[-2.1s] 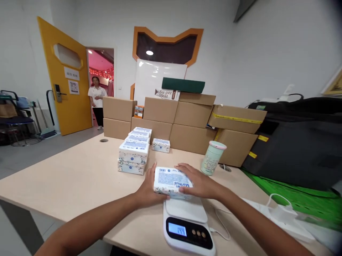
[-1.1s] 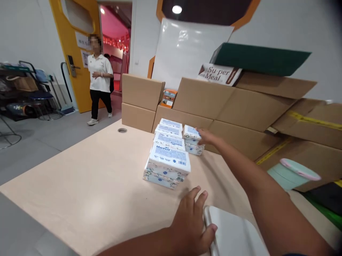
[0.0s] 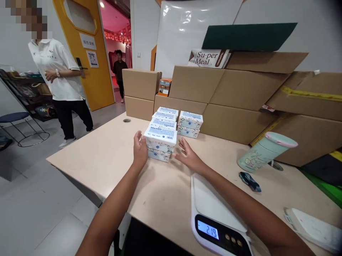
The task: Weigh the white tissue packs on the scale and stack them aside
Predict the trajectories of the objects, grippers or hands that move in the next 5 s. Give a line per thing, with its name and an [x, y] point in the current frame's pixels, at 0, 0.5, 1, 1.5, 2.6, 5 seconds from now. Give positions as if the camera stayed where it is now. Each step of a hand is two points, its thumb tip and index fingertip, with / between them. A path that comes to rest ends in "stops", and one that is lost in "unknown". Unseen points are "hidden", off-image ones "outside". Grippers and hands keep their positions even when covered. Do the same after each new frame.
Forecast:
white floral tissue pack: [161, 137] [211, 158] [232, 185] [237, 189] [237, 186] [234, 188]
left hand: [143, 134]/[142, 131] [182, 187]/[183, 154] [199, 200]/[205, 176] [199, 202]/[205, 175] [203, 200]/[208, 174] unknown
right hand: [171, 154]/[179, 135] [225, 173]/[236, 149] [260, 210]/[251, 179] [245, 219]/[267, 178] [256, 219]/[266, 177] [230, 216]/[263, 179]

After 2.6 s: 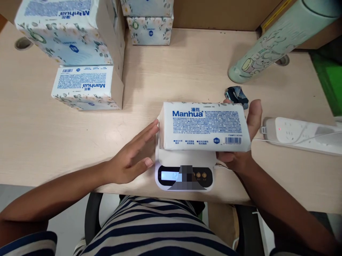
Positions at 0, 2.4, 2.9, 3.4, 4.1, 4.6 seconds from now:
white floral tissue pack: [205, 127] [200, 132] [206, 65] outside outside outside
white floral tissue pack: [87, 87] [87, 87] [87, 87] [87, 87] [87, 87] [69, 94]
right hand: [220, 166]/[254, 101] [191, 158]/[247, 105] [193, 105]/outside outside outside [95, 143]/[80, 78]

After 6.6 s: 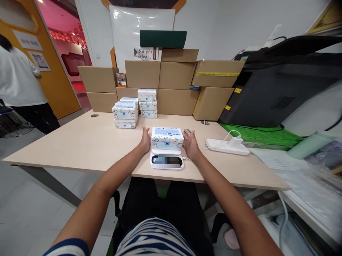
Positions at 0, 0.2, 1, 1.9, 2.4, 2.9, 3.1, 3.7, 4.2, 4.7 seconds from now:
white floral tissue pack: [167, 138] [167, 138] [167, 138] [167, 138] [167, 138] [156, 129] [149, 126] [149, 118] stops
left hand: [143, 126]/[149, 127] [138, 126]/[147, 127] [138, 125]/[148, 124] [138, 125]/[148, 125] [140, 124]/[149, 124] [145, 122]/[148, 122] [144, 127]/[141, 122] [145, 135]/[143, 131] stops
right hand: [192, 129]/[181, 128] [198, 129]/[186, 128] [200, 128]/[187, 127] [200, 128]/[187, 127] [199, 128]/[187, 127] [159, 135]/[160, 126] [155, 130]/[156, 125] [153, 123]/[150, 116] [144, 103]/[144, 94] [147, 105]/[148, 95]

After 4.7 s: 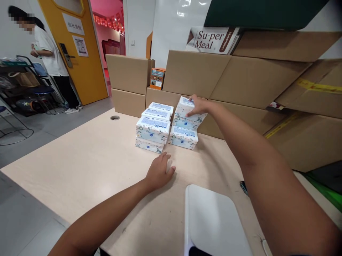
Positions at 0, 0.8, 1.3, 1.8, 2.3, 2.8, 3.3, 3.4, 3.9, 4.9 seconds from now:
white floral tissue pack: [191, 109] [185, 121] [191, 127] stops
white floral tissue pack: [153, 129] [153, 129] [156, 130] [240, 200] [224, 207] [230, 212] stops
left hand: [173, 167]/[171, 157] [172, 165]/[170, 157] [146, 121]/[142, 120] [208, 240]/[215, 203] [189, 168]/[194, 168] [192, 174]/[210, 179] [174, 166]/[185, 162] [170, 164]/[180, 159] [168, 159]/[183, 152] [173, 158]/[189, 159]
right hand: [185, 117]/[188, 102] [186, 132]/[184, 123] [157, 149]/[172, 121] [256, 239]/[281, 219] [303, 209]/[266, 183] [267, 198]/[228, 183] [290, 203]/[245, 181] [311, 212]/[261, 182] outside/[288, 186] [341, 217]/[278, 183]

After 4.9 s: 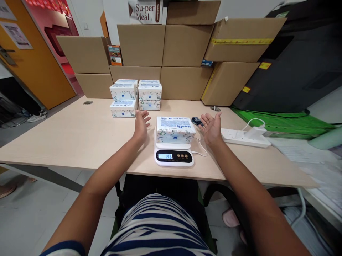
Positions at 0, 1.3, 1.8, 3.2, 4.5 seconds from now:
white floral tissue pack: [175, 131] [176, 132] [153, 114] [152, 112] [149, 110]
left hand: [135, 110]/[148, 110] [153, 116]/[158, 113] [141, 105]/[142, 99] [141, 131]/[141, 126] [110, 110]/[113, 113]
right hand: [222, 112]/[203, 111] [196, 118]/[188, 114] [158, 123]/[157, 112] [141, 122]/[145, 108] [126, 107]/[133, 106]

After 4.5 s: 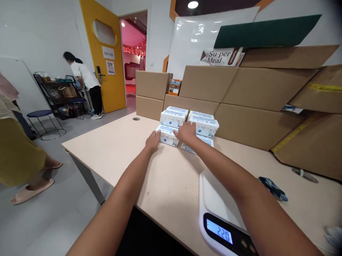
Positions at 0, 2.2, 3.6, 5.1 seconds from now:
white floral tissue pack: [168, 136] [247, 192] [248, 190] [239, 189]
left hand: [157, 129]/[157, 131] [204, 154]/[225, 155] [198, 152]/[199, 150] [201, 152]/[203, 148]
right hand: [173, 130]/[180, 130] [306, 178]/[248, 159] [327, 194]/[252, 166] [317, 194]/[267, 166]

